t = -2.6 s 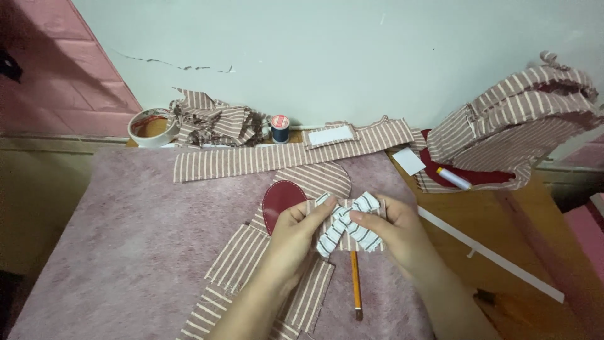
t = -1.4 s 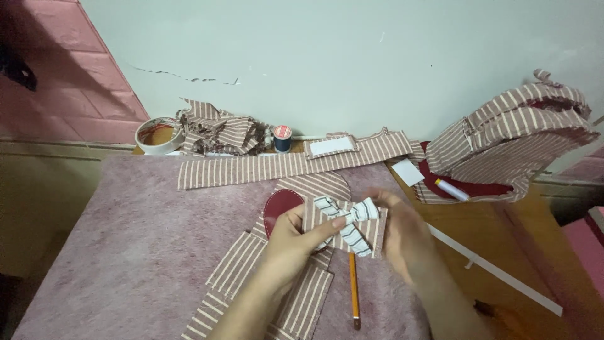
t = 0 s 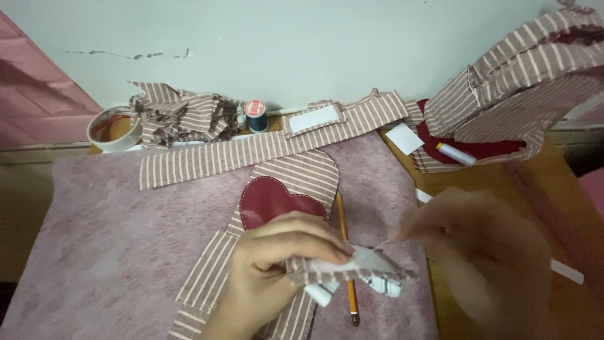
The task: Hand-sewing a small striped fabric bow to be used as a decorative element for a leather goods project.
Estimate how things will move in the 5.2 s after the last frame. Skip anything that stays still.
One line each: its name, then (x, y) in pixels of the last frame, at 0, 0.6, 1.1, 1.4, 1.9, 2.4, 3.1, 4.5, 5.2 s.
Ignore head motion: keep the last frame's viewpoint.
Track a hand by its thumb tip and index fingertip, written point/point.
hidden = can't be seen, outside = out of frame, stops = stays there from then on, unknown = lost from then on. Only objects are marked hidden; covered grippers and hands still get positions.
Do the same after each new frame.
white bow with dark stripes: (363, 284) (357, 295) (357, 298) (349, 299) (352, 292) (347, 268) (333, 225) (326, 200) (327, 204)
small brown striped fabric rectangle: (349, 267) (353, 269) (354, 284) (344, 286) (356, 284) (360, 282) (330, 238) (314, 196) (314, 203)
sewing needle with thread: (385, 243) (366, 271) (363, 276) (361, 279) hidden hidden hidden (342, 209) (338, 216)
left hand: (336, 273)/(343, 261) (310, 265)/(348, 272) (343, 283)/(348, 273) (346, 299)/(344, 282) (343, 299)/(342, 271) (335, 274)/(332, 254) (329, 227)/(324, 213) (310, 214)/(309, 196) (310, 219)/(311, 200)
right hand: (420, 227)/(422, 222) (379, 232)/(368, 258) (386, 237)/(370, 265) (373, 244)/(365, 273) (348, 259)/(358, 282) (349, 254)/(354, 253) (345, 221)/(339, 204) (351, 220)/(347, 210) (345, 227)/(341, 222)

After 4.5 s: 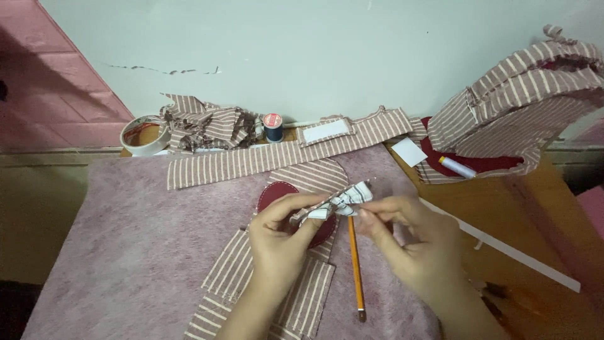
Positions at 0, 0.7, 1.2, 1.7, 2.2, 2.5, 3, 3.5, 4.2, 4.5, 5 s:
white bow with dark stripes: (341, 202) (342, 205) (347, 208) (347, 207) (340, 203) (359, 229) (367, 256) (364, 247) (348, 205) (345, 202) (351, 204)
small brown striped fabric rectangle: (330, 198) (331, 204) (332, 211) (334, 211) (330, 204) (345, 221) (355, 243) (361, 254) (347, 213) (347, 211) (354, 214)
sewing needle with thread: (356, 210) (352, 215) (349, 217) hidden hidden hidden hidden hidden hidden hidden (389, 170)
left hand: (326, 215)/(326, 198) (326, 219)/(329, 201) (318, 223)/(331, 209) (322, 221)/(332, 208) (316, 216)/(327, 204) (339, 233)/(343, 218) (347, 251)/(354, 239) (357, 250)/(352, 234) (324, 203)/(330, 206) (316, 201)/(327, 197) (323, 207)/(331, 206)
right hand: (364, 219)/(360, 210) (359, 225)/(355, 221) (356, 226)/(353, 222) (351, 219)/(349, 217) (355, 217)/(357, 210) (372, 199)/(356, 209) (365, 217)/(361, 222) (427, 170)/(421, 161) (395, 173)/(373, 180) (380, 196)/(373, 168) (382, 191)/(373, 169)

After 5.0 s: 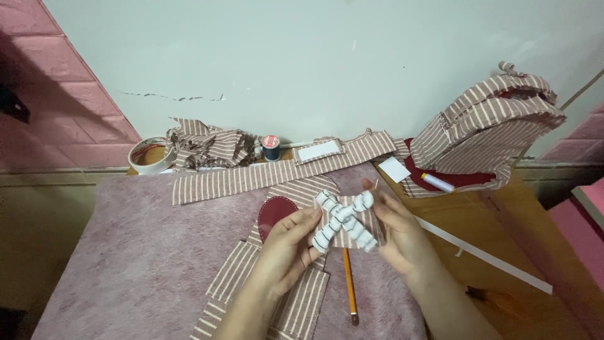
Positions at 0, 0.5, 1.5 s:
white bow with dark stripes: (343, 215) (361, 230) (371, 221)
small brown striped fabric rectangle: (346, 224) (341, 234) (352, 239)
left hand: (318, 218)/(325, 216) (324, 228)/(331, 232) (337, 245)/(347, 229)
right hand: (370, 203)/(362, 184) (373, 201)/(367, 191) (365, 221)/(340, 221)

